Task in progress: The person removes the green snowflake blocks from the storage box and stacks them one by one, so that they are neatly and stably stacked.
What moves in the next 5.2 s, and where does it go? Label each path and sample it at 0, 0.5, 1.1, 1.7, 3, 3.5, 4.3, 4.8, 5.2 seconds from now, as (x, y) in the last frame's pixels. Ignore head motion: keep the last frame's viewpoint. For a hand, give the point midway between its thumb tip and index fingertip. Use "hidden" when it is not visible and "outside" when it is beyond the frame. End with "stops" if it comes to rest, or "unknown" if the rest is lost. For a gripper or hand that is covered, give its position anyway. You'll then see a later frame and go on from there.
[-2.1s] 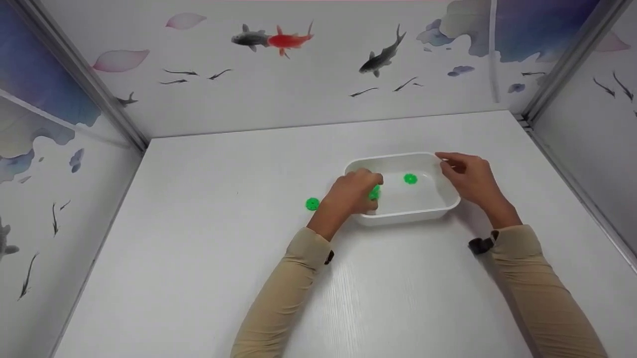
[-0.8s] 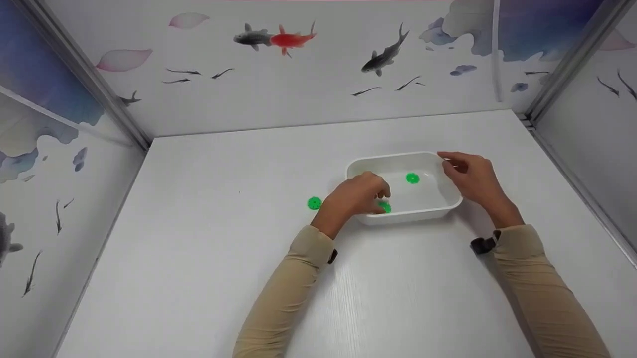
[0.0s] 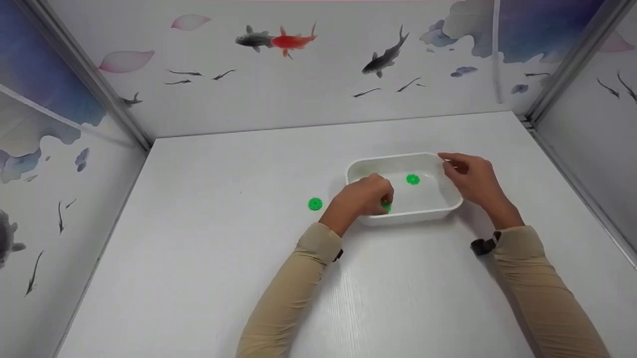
green snowflake block: (386, 207) (384, 203) (384, 202) (386, 194) (336, 196) (316, 196) (314, 201) stops
left hand: (390, 209) (390, 206) (390, 206) (393, 196) (345, 200) (325, 200) (323, 206) stops

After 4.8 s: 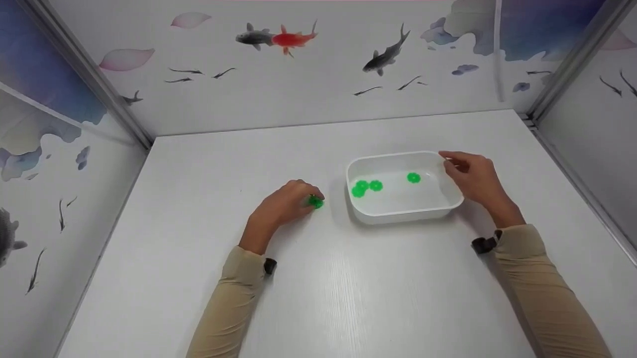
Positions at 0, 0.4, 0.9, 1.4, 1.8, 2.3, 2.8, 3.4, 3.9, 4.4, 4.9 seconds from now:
left hand: (322, 206) (322, 205) (323, 205) (324, 205) (327, 205) (347, 186) (370, 186) stops

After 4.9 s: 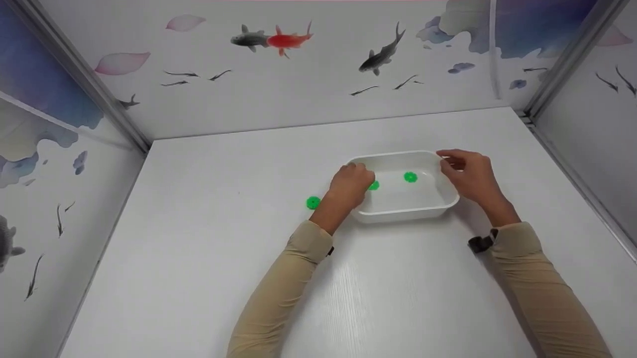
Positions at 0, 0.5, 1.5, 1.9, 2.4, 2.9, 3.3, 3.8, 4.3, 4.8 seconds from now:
green snowflake block: hidden (365, 174) (331, 184) (318, 191) (311, 199) stops
left hand: (368, 186) (375, 177) (341, 189) (328, 195) (321, 203) (322, 204) (322, 204) (322, 205) (323, 205) (332, 193)

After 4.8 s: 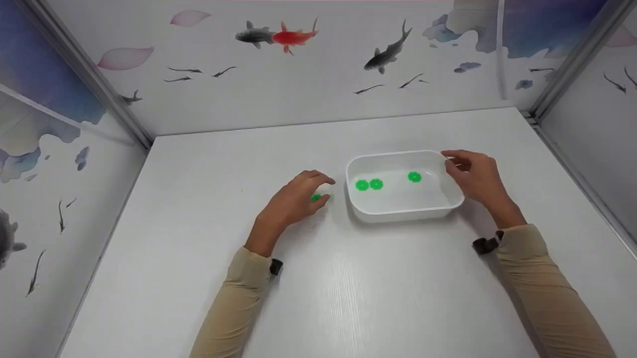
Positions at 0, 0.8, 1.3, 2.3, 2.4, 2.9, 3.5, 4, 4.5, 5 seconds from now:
green snowflake block: (362, 185) (362, 185) (362, 185) hidden hidden hidden (374, 183) (371, 180) (362, 182) (344, 180)
left hand: (336, 192) (368, 179) (381, 180) (372, 183) (372, 183) (374, 188) (379, 186) (377, 182) (371, 184) (355, 183)

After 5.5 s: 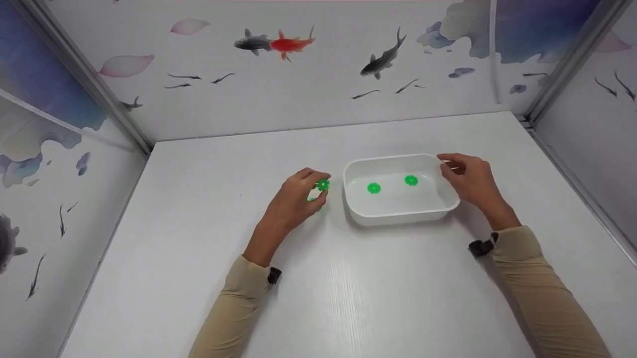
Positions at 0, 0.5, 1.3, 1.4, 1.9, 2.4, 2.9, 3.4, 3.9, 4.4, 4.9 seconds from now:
green snowflake block: (323, 185) (314, 195) (314, 202) stops
left hand: (333, 186) (325, 198) (323, 206) (323, 206) (324, 207) (324, 208) (324, 209) (330, 195) (352, 179) (381, 180) (385, 183)

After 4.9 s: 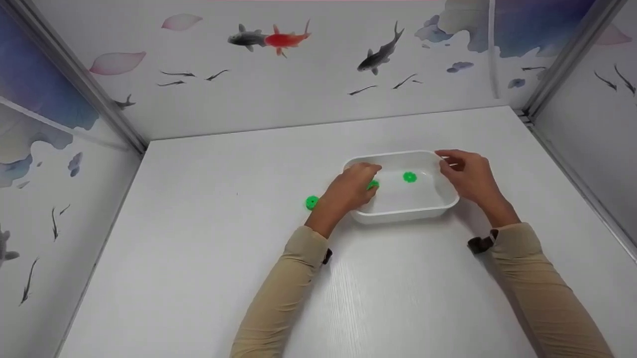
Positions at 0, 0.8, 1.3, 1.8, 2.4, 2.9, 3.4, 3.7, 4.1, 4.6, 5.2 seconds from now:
green snowflake block: (373, 184) (377, 188) (378, 189) hidden hidden (385, 176) (376, 178) (354, 177) (331, 185) (312, 192) (311, 199)
left hand: (383, 180) (378, 185) (378, 188) (379, 186) (378, 187) (391, 177) (383, 180) (363, 181) (340, 186) (323, 197) (322, 203)

